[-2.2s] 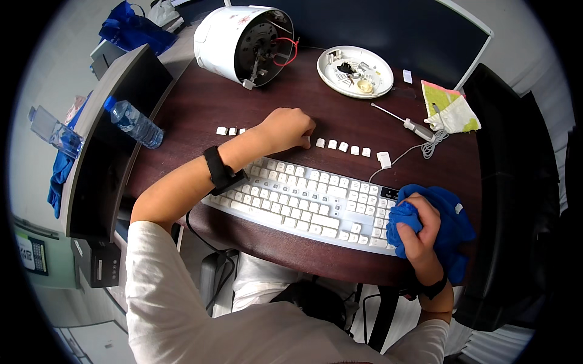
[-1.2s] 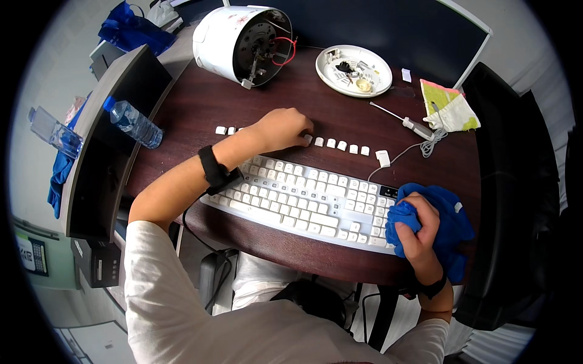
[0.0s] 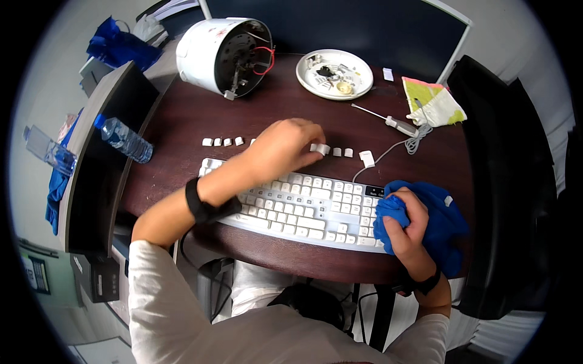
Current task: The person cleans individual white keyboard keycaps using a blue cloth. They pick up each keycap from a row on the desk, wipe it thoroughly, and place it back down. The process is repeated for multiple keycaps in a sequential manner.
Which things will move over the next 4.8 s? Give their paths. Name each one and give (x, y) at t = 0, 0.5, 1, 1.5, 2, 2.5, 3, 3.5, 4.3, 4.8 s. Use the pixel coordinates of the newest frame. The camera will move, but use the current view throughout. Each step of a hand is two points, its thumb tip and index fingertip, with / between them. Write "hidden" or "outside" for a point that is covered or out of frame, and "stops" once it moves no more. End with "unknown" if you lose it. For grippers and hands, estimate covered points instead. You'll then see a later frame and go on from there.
blue cloth: (424, 222) (426, 220) (419, 216) (418, 216) (418, 216) (420, 216) (414, 220) stops
white keycap: (322, 149) (369, 202) (365, 205) (364, 206) (361, 202) (361, 205) (369, 201) (373, 202) (373, 213) (375, 211)
left hand: (319, 155)/(319, 144) (365, 214)/(368, 198) (364, 215)/(362, 202) (361, 213)/(362, 200) (360, 211)/(373, 192) (359, 213)/(366, 201) (364, 209)/(369, 201) (366, 210)/(371, 201) (371, 221)/(371, 214) (371, 218)/(372, 212)
right hand: (386, 214)/(390, 200) (384, 214)/(393, 198) (372, 217)/(379, 202) (376, 218)/(383, 202) (374, 212)/(381, 196) (371, 215)/(375, 199) (372, 222)/(374, 209) (375, 226)/(379, 211) (379, 218)/(385, 204) (381, 218)/(389, 204)

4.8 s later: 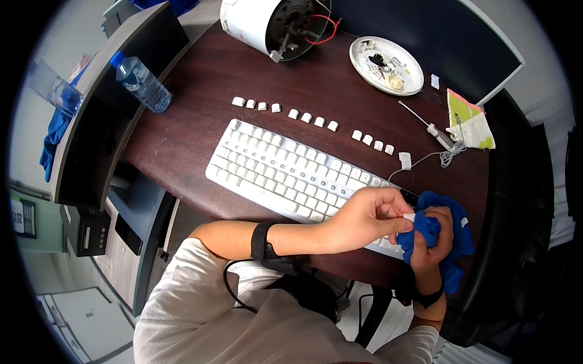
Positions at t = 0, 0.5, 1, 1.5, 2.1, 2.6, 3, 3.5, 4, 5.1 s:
white keycap: (409, 217) (407, 214) (406, 198) (403, 212) (397, 216) (397, 214) (406, 212) (400, 206) (401, 219) (399, 224)
left hand: (407, 225)/(410, 219) (406, 224)/(408, 216) (404, 208)/(406, 198) (397, 220)/(405, 210) (391, 222)/(402, 215) (392, 221)/(403, 214) (402, 223)/(408, 207) (397, 217)/(408, 203) (398, 225)/(411, 213) (397, 241)/(405, 220)
right hand: (414, 226)/(425, 214) (412, 227)/(422, 215) (402, 235)/(407, 220) (412, 227)/(422, 212) (404, 230)/(412, 215) (407, 227)/(416, 213) (418, 225)/(427, 212) (415, 231)/(424, 216) (408, 230)/(416, 215) (403, 236)/(413, 218)

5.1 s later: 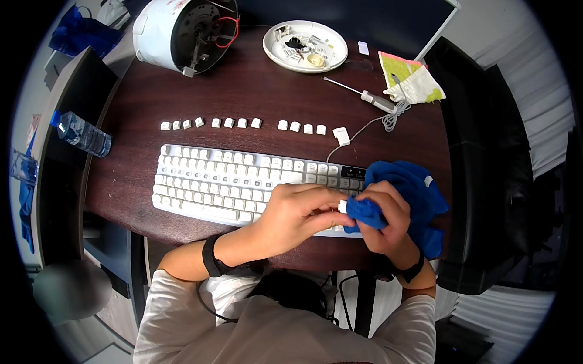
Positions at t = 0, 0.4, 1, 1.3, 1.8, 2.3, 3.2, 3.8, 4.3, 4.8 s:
white keycap: (343, 207) (345, 208) (340, 191) (342, 191) (340, 207) (344, 193) (345, 195) (341, 194) (339, 189) (333, 184)
left hand: (346, 225)/(348, 200) (346, 224)/(346, 203) (343, 203)/(351, 184) (342, 202)/(345, 186) (341, 214)/(352, 180) (342, 203)/(344, 184) (343, 207)/(347, 189) (338, 201)/(348, 180) (336, 198)/(345, 178) (331, 191)/(339, 172)
right hand: (353, 217)/(356, 196) (353, 212)/(357, 194) (363, 196)/(369, 178) (361, 197)/(368, 181) (350, 213)/(353, 194) (359, 207)/(361, 190) (355, 205)/(357, 188) (357, 203)/(351, 186) (356, 197)/(344, 184) (354, 212)/(336, 199)

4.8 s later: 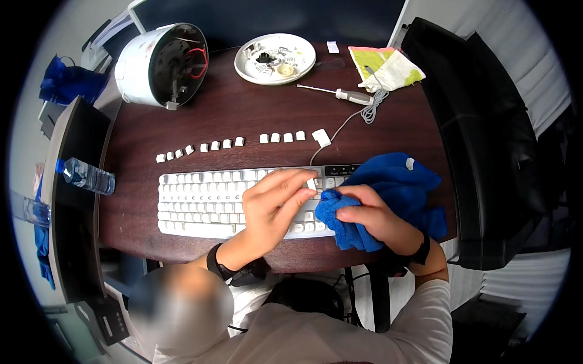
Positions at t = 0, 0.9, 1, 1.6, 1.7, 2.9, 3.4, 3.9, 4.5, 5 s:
white keycap: (312, 185) (319, 194) (317, 190) (321, 195) (318, 190) (254, 137) stops
left hand: (312, 192)/(315, 173) (319, 201)/(318, 182) (315, 197)/(314, 179) (320, 204)/(319, 185) (317, 199)/(314, 181) (249, 142)/(250, 133) (251, 144)/(246, 129) (248, 142)/(250, 133) (251, 146)/(249, 136) (236, 142)/(237, 134)
right hand: (336, 209)/(320, 199) (329, 209)/(328, 196) (331, 206)/(331, 193) (328, 209)/(328, 193) (330, 205)/(331, 191) (339, 190)/(344, 182) stops

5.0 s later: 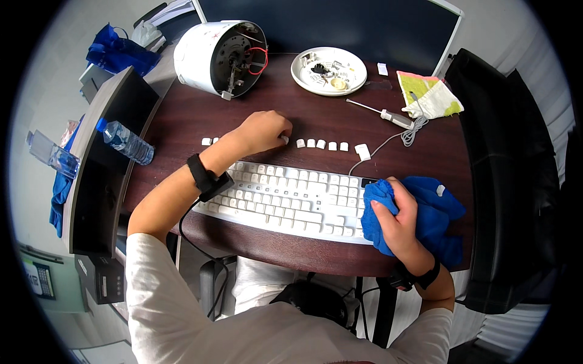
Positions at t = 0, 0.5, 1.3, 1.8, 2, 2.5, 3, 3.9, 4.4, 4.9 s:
white keycap: (312, 143) (312, 143) (312, 143) (312, 143) (312, 143) (361, 195) (368, 193) (366, 195) (366, 192) (362, 199)
left hand: (283, 142)/(285, 134) (291, 146)/(281, 135) (283, 141)/(282, 136) (305, 147)/(306, 136) (308, 145)/(309, 137) (352, 203)/(361, 190) (367, 200)/(368, 190) (363, 200)/(368, 189) stops
right hand: (372, 201)/(375, 193) (373, 201)/(376, 194) (373, 200)/(376, 194) (375, 198)/(379, 193) (374, 198)/(379, 192) (378, 197)/(387, 183) (373, 198)/(383, 184) stops

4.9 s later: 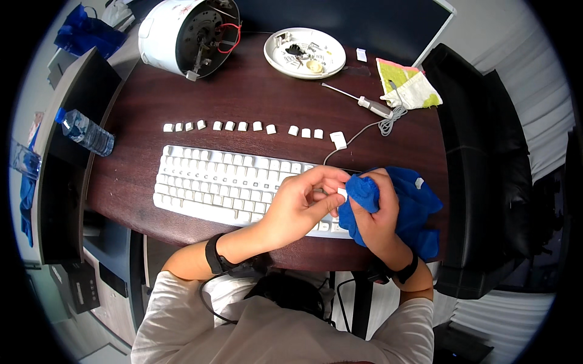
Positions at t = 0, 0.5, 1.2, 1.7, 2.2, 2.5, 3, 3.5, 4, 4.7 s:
white keycap: (343, 194) (340, 191) (332, 180) (342, 195) (338, 189) (334, 187) (330, 179) (340, 196) (337, 193) (349, 185)
left hand: (341, 198)/(348, 179) (339, 195)/(339, 173) (331, 189)/(335, 172) (342, 204)/(342, 193) (338, 197)/(339, 189) (336, 197)/(336, 190) (329, 188)/(330, 178) (343, 207)/(344, 193) (341, 206)/(343, 191) (344, 195)/(355, 176)
right hand: (350, 191)/(360, 179) (347, 194)/(358, 181) (362, 186)/(368, 172) (348, 196)/(358, 180) (346, 197)/(355, 185) (347, 197)/(353, 186) (354, 196)/(359, 183) (350, 202)/(356, 186) (349, 206)/(353, 190) (357, 205)/(361, 191)

